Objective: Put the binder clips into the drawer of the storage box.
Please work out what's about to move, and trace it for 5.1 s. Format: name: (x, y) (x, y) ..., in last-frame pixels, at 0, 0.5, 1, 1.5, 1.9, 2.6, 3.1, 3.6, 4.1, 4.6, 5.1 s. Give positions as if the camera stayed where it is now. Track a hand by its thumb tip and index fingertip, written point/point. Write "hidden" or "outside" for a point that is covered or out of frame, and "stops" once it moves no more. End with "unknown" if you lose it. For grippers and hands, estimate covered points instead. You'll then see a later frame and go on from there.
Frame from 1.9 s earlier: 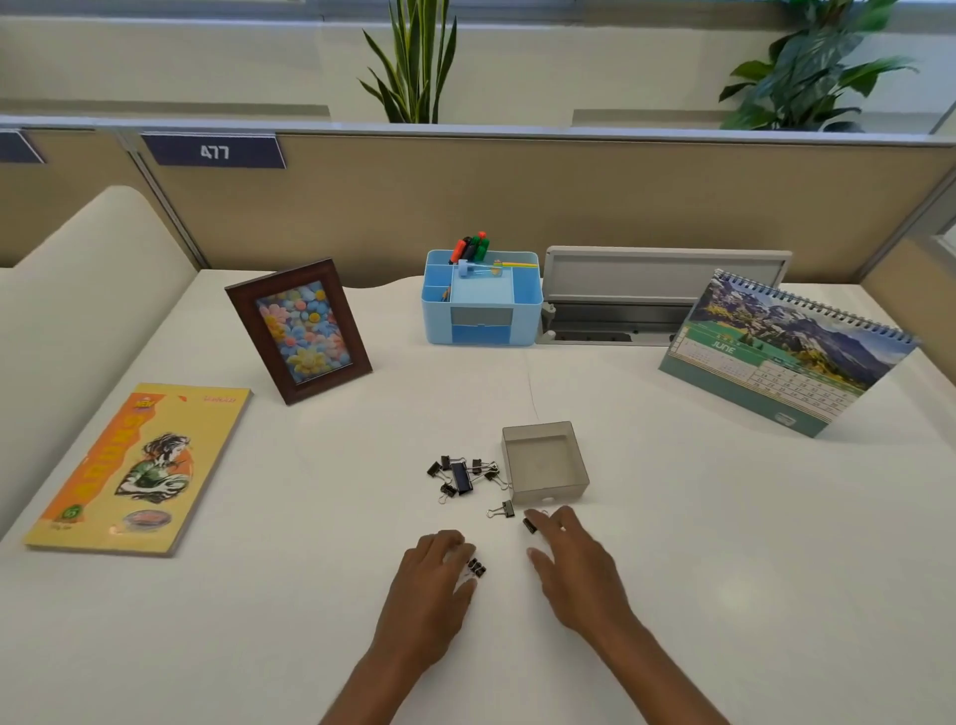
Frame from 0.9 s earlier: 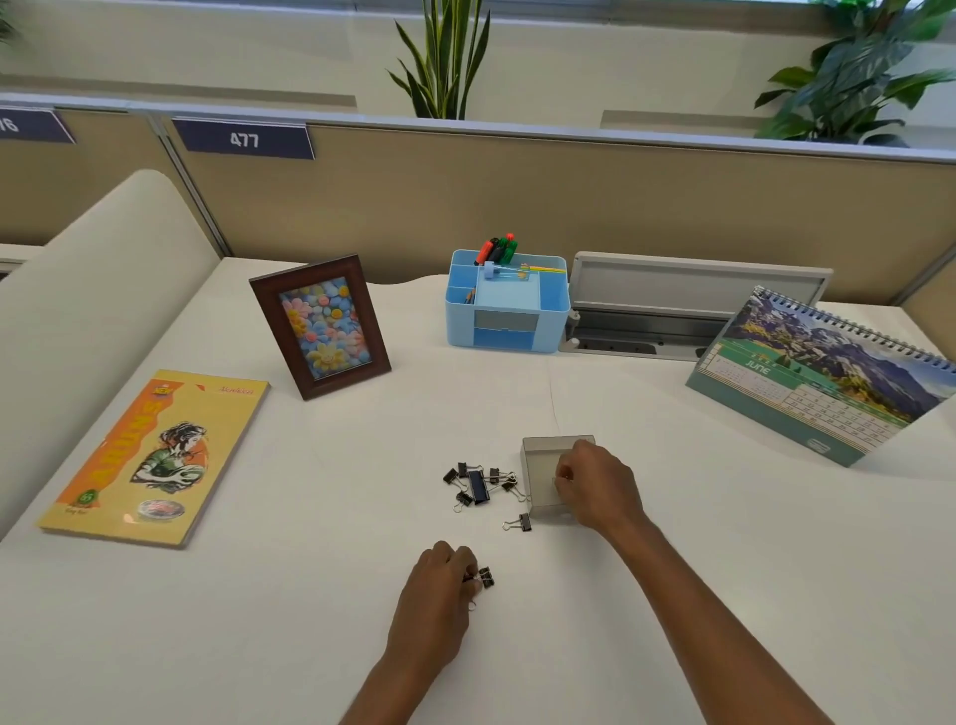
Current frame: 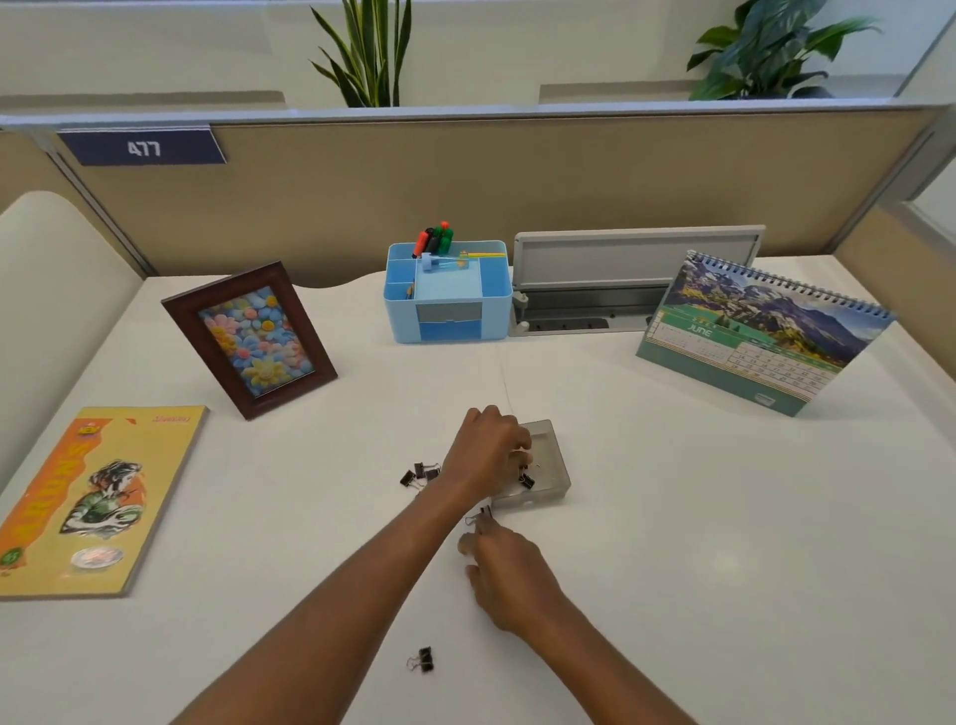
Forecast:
large black binder clip: (436, 484) (436, 484) (436, 484) (436, 484) (436, 484) (436, 484) (436, 484) (428, 485) (418, 486) stops
small black binder clip: (426, 659) (426, 659) (480, 508) (516, 465) (512, 456) hidden hidden hidden hidden hidden hidden
small black binder clip: (467, 478) (467, 478) (467, 478) (467, 478) (467, 478) (465, 473) (463, 470) (468, 473) (473, 476) (486, 459) (499, 441)
left hand: (526, 447)/(527, 448) (387, 519)/(398, 510) (410, 513)/(421, 506) (496, 526)/(482, 504) (489, 517)/(477, 516) (465, 481)/(468, 468) (424, 499)/(414, 475) (428, 483)/(438, 462) (412, 466)/(416, 450) (410, 457)/(414, 458) (410, 455)/(415, 457)
right hand: (479, 555)/(474, 546) outside/(387, 638) (468, 514)/(474, 516) (511, 467)/(510, 467) (510, 457)/(505, 454) (503, 456)/(499, 450) (477, 469)/(471, 463) (443, 478)/(451, 469) (459, 491)/(465, 463) (492, 472)/(485, 479) (514, 430)/(504, 432)

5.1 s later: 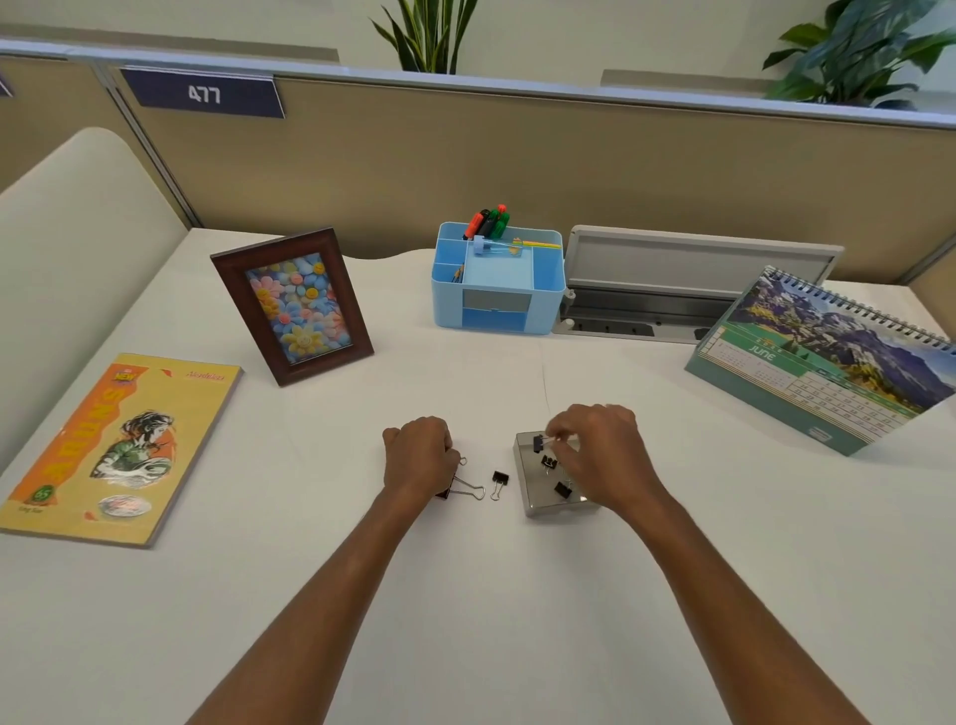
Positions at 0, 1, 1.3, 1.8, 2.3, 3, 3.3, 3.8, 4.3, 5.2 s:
translucent gray drawer: (556, 472) (556, 472) (556, 472) (556, 472) (556, 472) (556, 472) (556, 472) (556, 472) (556, 472) (569, 458)
small black binder clip: (500, 478) hidden hidden (554, 434) hidden hidden hidden hidden hidden hidden
small black binder clip: (443, 465) (443, 465) (443, 465) (443, 465) (443, 465) (424, 459) hidden hidden hidden hidden
small black binder clip: (441, 503) (441, 503) (441, 503) (441, 503) (441, 503) (441, 503) (441, 503) (441, 503) (464, 499) hidden
left hand: (441, 445)/(446, 447) (540, 430)/(543, 422) (542, 435)/(555, 434) (432, 435)/(445, 431) (416, 486)/(408, 463) (423, 497)/(418, 487) (426, 517)/(428, 474) (450, 529)/(448, 485) (437, 511)/(442, 501) (480, 394)/(489, 379)
right hand: (556, 434)/(545, 435) (523, 515)/(513, 511) (521, 500)/(509, 499) (560, 436)/(544, 431) (450, 455)/(449, 449) (439, 460)/(435, 453) (430, 452)/(436, 449) (524, 424)/(521, 420) (580, 422)/(572, 428) (576, 488)/(558, 484)

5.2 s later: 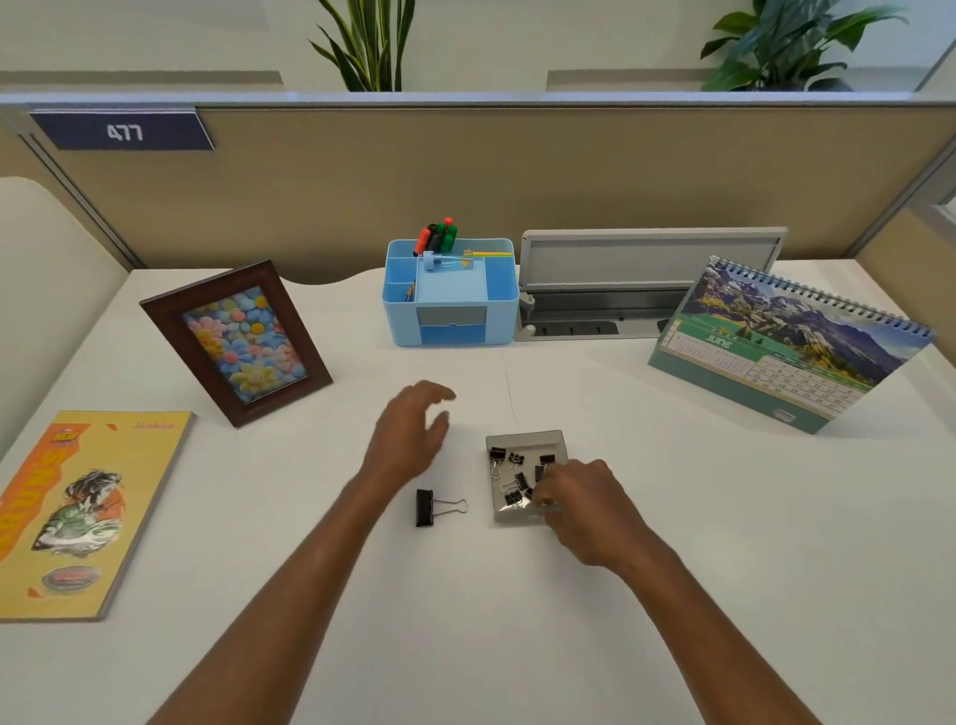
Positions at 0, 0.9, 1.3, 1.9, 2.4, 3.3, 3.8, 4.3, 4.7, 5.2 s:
translucent gray drawer: (529, 477) (528, 465) (521, 457) (475, 376) (454, 364) (455, 347) (454, 335) stops
translucent gray drawer: (451, 315) (451, 315) (451, 315) (451, 315) (451, 315) (451, 315) (451, 315) (450, 317) (451, 323) (464, 360)
left hand: (443, 415)/(451, 398) (393, 313)/(392, 292) (384, 324)/(392, 291) (384, 327)/(393, 290) (400, 311)/(394, 290) stops
right hand: (547, 501)/(530, 498) (530, 511)/(576, 454) (543, 495)/(559, 456) (498, 401)/(500, 392) (473, 381)/(477, 379) (464, 358)/(481, 335) (470, 332)/(496, 340) (449, 333)/(450, 329) (454, 313)/(442, 334) (471, 375)/(461, 394)

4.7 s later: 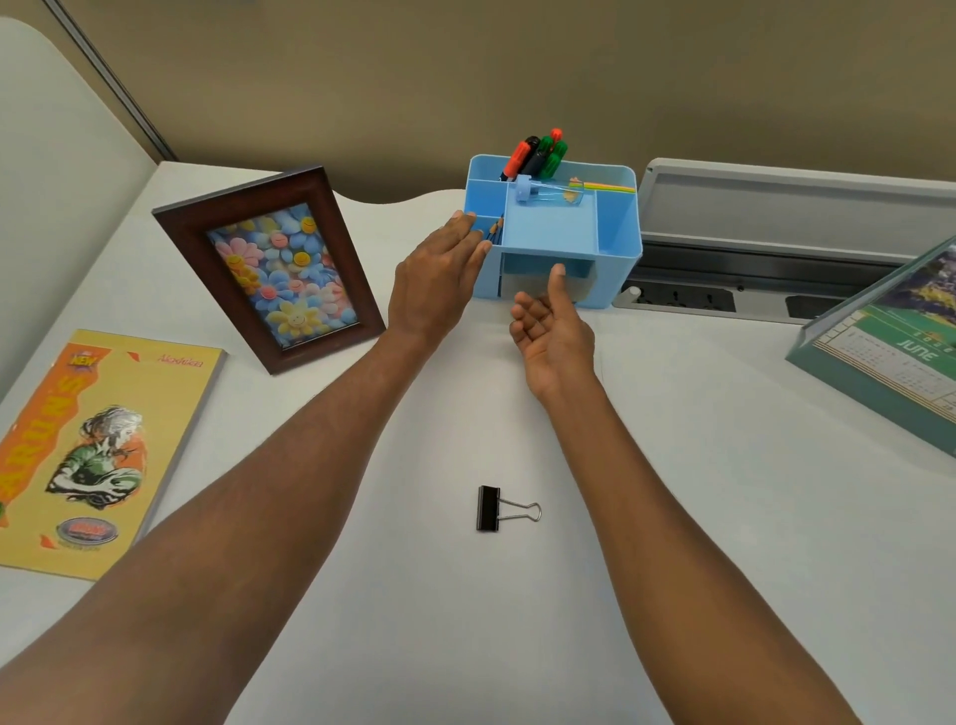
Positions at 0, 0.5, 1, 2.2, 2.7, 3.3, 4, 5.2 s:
translucent gray drawer: (545, 280) (564, 336) (601, 458) (599, 503) (599, 503) (605, 498) (605, 418) (562, 328)
large black binder clip: (488, 508) (488, 508) (488, 508) (495, 508) (588, 467) (590, 468) (578, 397) (543, 317)
left hand: (484, 249)/(477, 236) (484, 248)/(479, 232) (463, 347)/(462, 316) (456, 458)/(454, 405) (457, 458)/(455, 404) (547, 424)/(549, 405) (527, 368)/(523, 391) (462, 200)/(477, 205)
right hand: (552, 266)/(529, 291) (570, 357)/(549, 376) (606, 485)/(588, 497) (481, 525)/(496, 499) (587, 471)/(598, 437) (515, 538)/(653, 489) (605, 460)/(639, 437) (580, 356)/(572, 367)

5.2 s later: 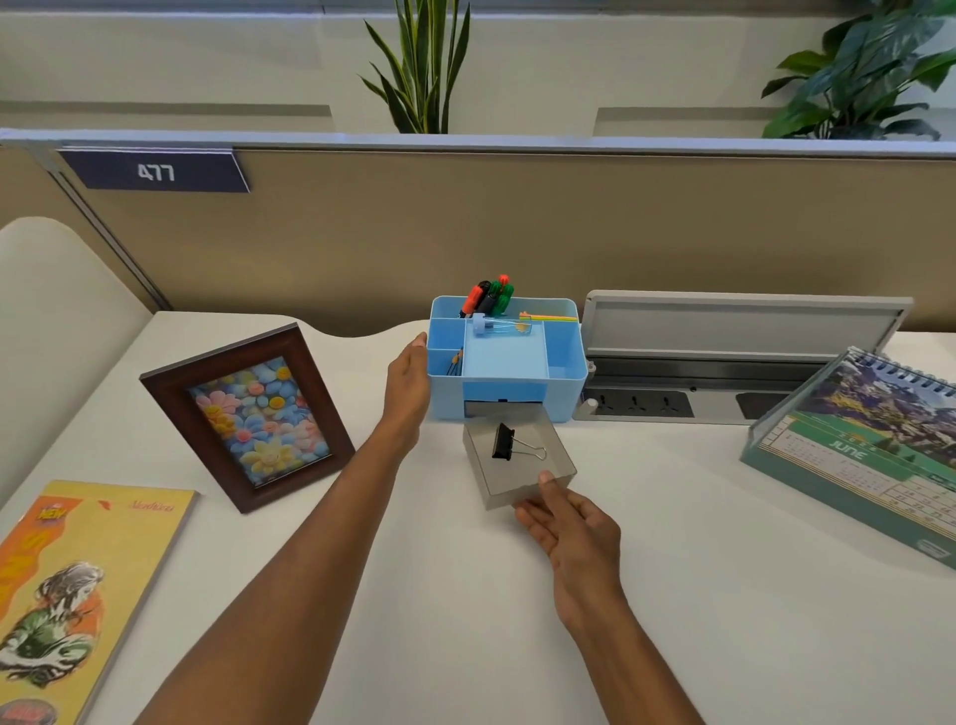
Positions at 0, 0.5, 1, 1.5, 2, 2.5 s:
translucent gray drawer: (518, 454) (512, 431) (513, 422) (503, 404) (503, 391) (503, 391)
large black binder clip: (503, 441) (499, 415) (502, 406) (495, 387) hidden hidden
left hand: (425, 337)/(440, 338) (423, 343)/(441, 353) (425, 342)/(440, 352) (426, 342)/(440, 354) (425, 342)/(439, 350) (417, 369)/(440, 369)
right hand: (541, 478)/(537, 486) (534, 445)/(530, 452) (532, 439)/(526, 448) (508, 422)/(509, 426) (516, 394)/(510, 416) (535, 411)/(530, 425)

